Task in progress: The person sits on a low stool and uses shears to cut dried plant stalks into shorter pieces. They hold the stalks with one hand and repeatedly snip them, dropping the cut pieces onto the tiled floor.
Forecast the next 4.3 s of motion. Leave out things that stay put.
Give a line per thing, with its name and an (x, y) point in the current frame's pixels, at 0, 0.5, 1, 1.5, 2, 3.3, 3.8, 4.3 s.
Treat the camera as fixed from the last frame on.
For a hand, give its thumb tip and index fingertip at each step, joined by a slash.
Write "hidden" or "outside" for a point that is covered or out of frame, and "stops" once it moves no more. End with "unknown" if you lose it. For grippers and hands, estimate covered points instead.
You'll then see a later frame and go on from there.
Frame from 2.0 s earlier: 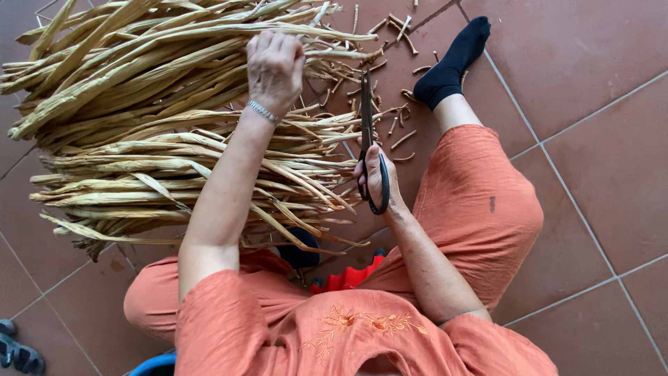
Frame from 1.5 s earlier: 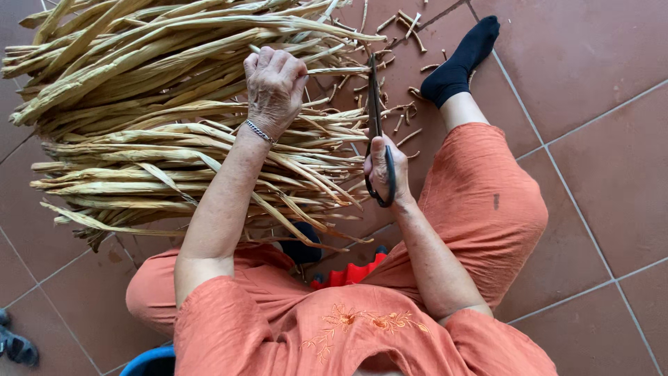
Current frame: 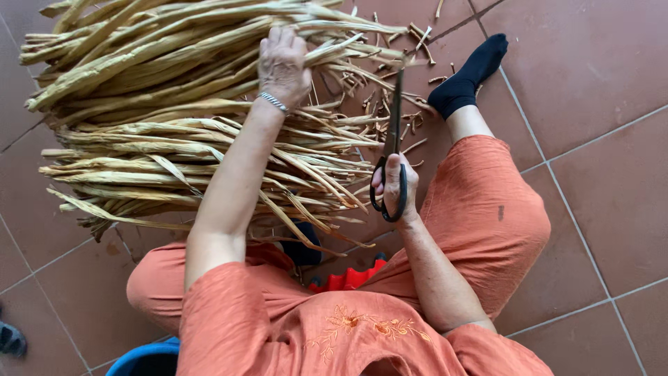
black-handled shears: (392, 148) (381, 153) (359, 166) (354, 171) (366, 143) (356, 147) (354, 145) (347, 162)
bunch of dried stalks: (309, 56) (305, 48) (295, 52) hidden hidden hidden hidden hidden
left hand: (300, 61)/(301, 52) (308, 62)/(301, 55) (310, 59)/(285, 42) (319, 78)/(316, 69) (321, 77)/(322, 73) (313, 82)/(310, 80) (315, 81)/(310, 80) (297, 62)/(298, 66)
right hand: (395, 156)/(378, 150) (379, 166)/(376, 148) (353, 177)/(355, 170) (345, 184)/(350, 166) (360, 152)/(370, 131) (353, 155)/(356, 138) (350, 152)/(354, 134) (338, 162)/(341, 154)

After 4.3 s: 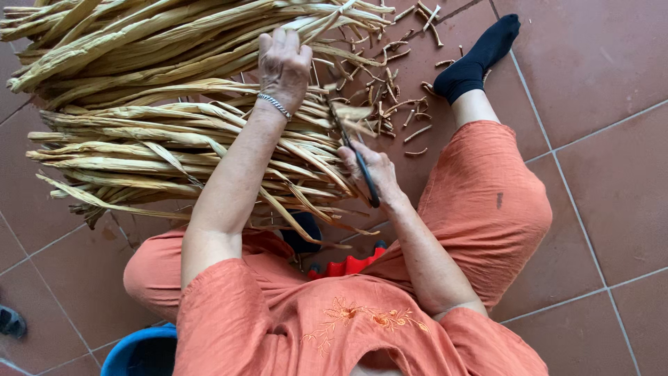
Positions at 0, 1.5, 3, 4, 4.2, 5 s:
black-handled shears: (351, 150) (363, 155) (375, 106) (371, 130) (362, 141) (384, 122)
dried stalk: hidden hidden (341, 43) (343, 82) hidden hidden
left hand: (301, 45)/(302, 49) (329, 25)/(330, 28) (343, 52)/(342, 41) (334, 69)/(340, 69) (343, 45)/outside (318, 8)/outside
right hand: (342, 151)/(345, 142) (355, 156)/(352, 148) (371, 112)/(364, 111) (366, 125)/(358, 123) (352, 137)/(355, 129) (384, 127)/(382, 117)

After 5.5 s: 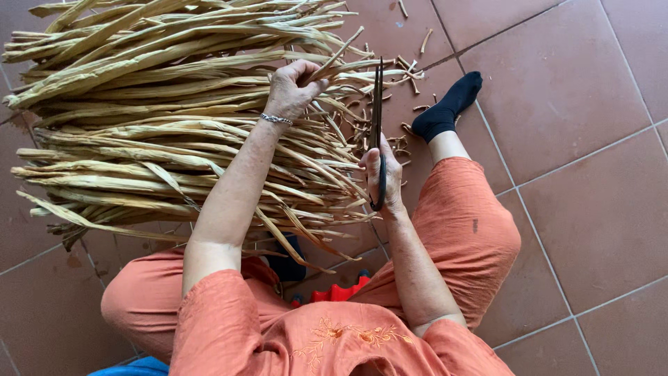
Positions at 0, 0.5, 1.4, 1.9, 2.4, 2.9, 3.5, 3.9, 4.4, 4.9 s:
black-handled shears: (377, 140) (361, 142) (404, 144) (413, 147) (375, 154) (357, 146) (351, 166) (367, 164) (398, 153) (380, 143)
left hand: (325, 83)/(322, 76) (331, 90)/(319, 83) (313, 86)/(313, 76) (314, 96)/(318, 87) (329, 160)/(331, 144) (333, 164)/(330, 155) (346, 91)/(333, 77) (349, 71)/(343, 68) (332, 82)/(338, 81) (339, 89)/(339, 83)
right hand: (371, 151)/(377, 128) (347, 149)/(364, 128) (413, 150)/(397, 136) (421, 149)/(399, 144) (377, 156)/(374, 151) (347, 149)/(353, 141) (346, 168)/(346, 165) (362, 166)/(356, 169) (392, 166)/(401, 148) (380, 153)/(381, 137)

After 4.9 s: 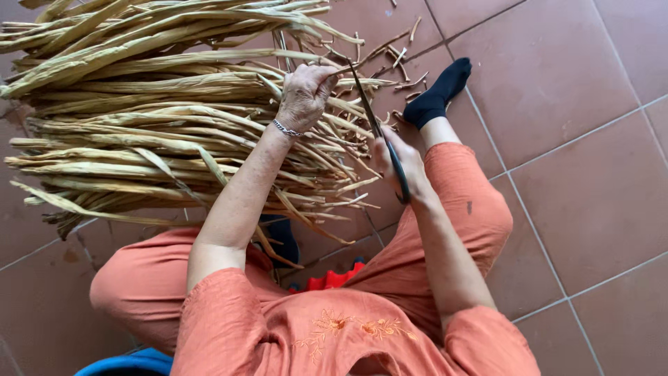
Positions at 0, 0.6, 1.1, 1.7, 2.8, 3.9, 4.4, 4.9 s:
black-handled shears: (380, 134) (419, 134) (406, 137) (415, 116) (414, 116) (424, 124) (420, 128) (397, 128)
bunch of dried stalks: hidden (335, 79) (334, 41) (305, 51) (318, 68) hidden hidden hidden
left hand: (337, 78)/(337, 72) (348, 86)/(342, 51) (346, 42)/(342, 45) (324, 54)/(325, 41) (328, 65)/(341, 84) (369, 150)/(364, 126) (274, 53)/outside (309, 83)/(305, 67)
right hand: (379, 143)/(381, 127) (429, 131)/(402, 136) (409, 143)/(396, 138) (420, 135)/(409, 109) (416, 127)/(401, 111) (432, 129)/(410, 125) (426, 131)/(405, 131) (399, 138)/(387, 137)

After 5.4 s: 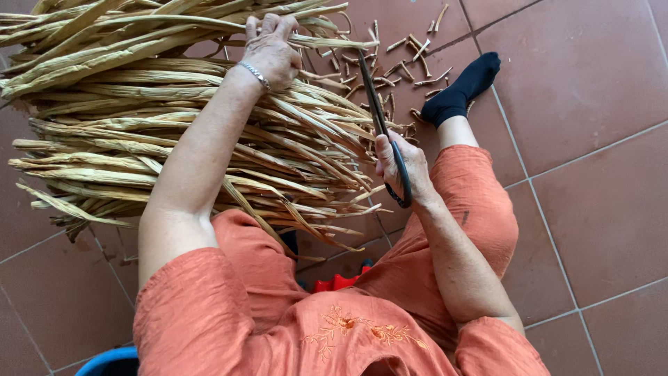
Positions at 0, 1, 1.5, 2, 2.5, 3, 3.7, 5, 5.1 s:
black-handled shears: (380, 131) (356, 117) (343, 147) (352, 142) (348, 108) (342, 127) (341, 139) (350, 110) (349, 109)
left hand: (290, 75)/(297, 73) (292, 48)/(295, 51) outside (268, 10)/(265, 3) (281, 39)/(280, 38) (265, 35)/(261, 20) (266, 45)/(264, 52) (275, 47)/(273, 44) (274, 49)/(273, 46)
right hand: (379, 138)/(374, 134) (346, 122)/(349, 123) (331, 154)/(343, 142) (341, 146)/(345, 131) (348, 112)/(341, 107) (337, 130)/(339, 138) (331, 138)/(333, 141) (356, 107)/(341, 112) (351, 108)/(343, 124)

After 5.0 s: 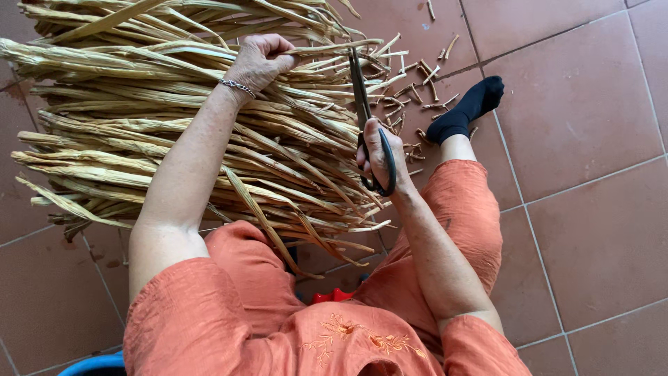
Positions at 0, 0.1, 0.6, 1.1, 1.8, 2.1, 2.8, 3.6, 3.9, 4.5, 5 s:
black-handled shears: (365, 125) (364, 125) (371, 128) (399, 133) (430, 129) (431, 130) (356, 132) (434, 127) (444, 138) (389, 157) (398, 129)
bunch of dried stalks: hidden hidden (312, 85) (316, 79) (316, 87) (306, 67) (308, 66) (312, 37) hidden hidden hidden
dried stalk: hidden hidden hidden hidden hidden hidden hidden hidden hidden (322, 67) (346, 63)
left hand: (297, 60)/(295, 57) (296, 62)/(294, 59) (307, 91)/(304, 86) (315, 87)/(313, 77) (307, 92)/(309, 85) (301, 73)/(300, 69) (303, 74)/(305, 69) (306, 36)/(287, 25) (340, 120)/(337, 100) (326, 79)/(325, 63) (339, 78)/(344, 76)
right hand: (372, 123)/(355, 127) (368, 124)/(357, 139) (365, 130)/(359, 135) (403, 136)/(386, 134) (439, 132)/(415, 129) (434, 137)/(415, 130) (355, 134)/(351, 142) (442, 131)/(421, 121) (448, 139)/(431, 126) (392, 162)/(383, 178) (401, 128)/(388, 143)

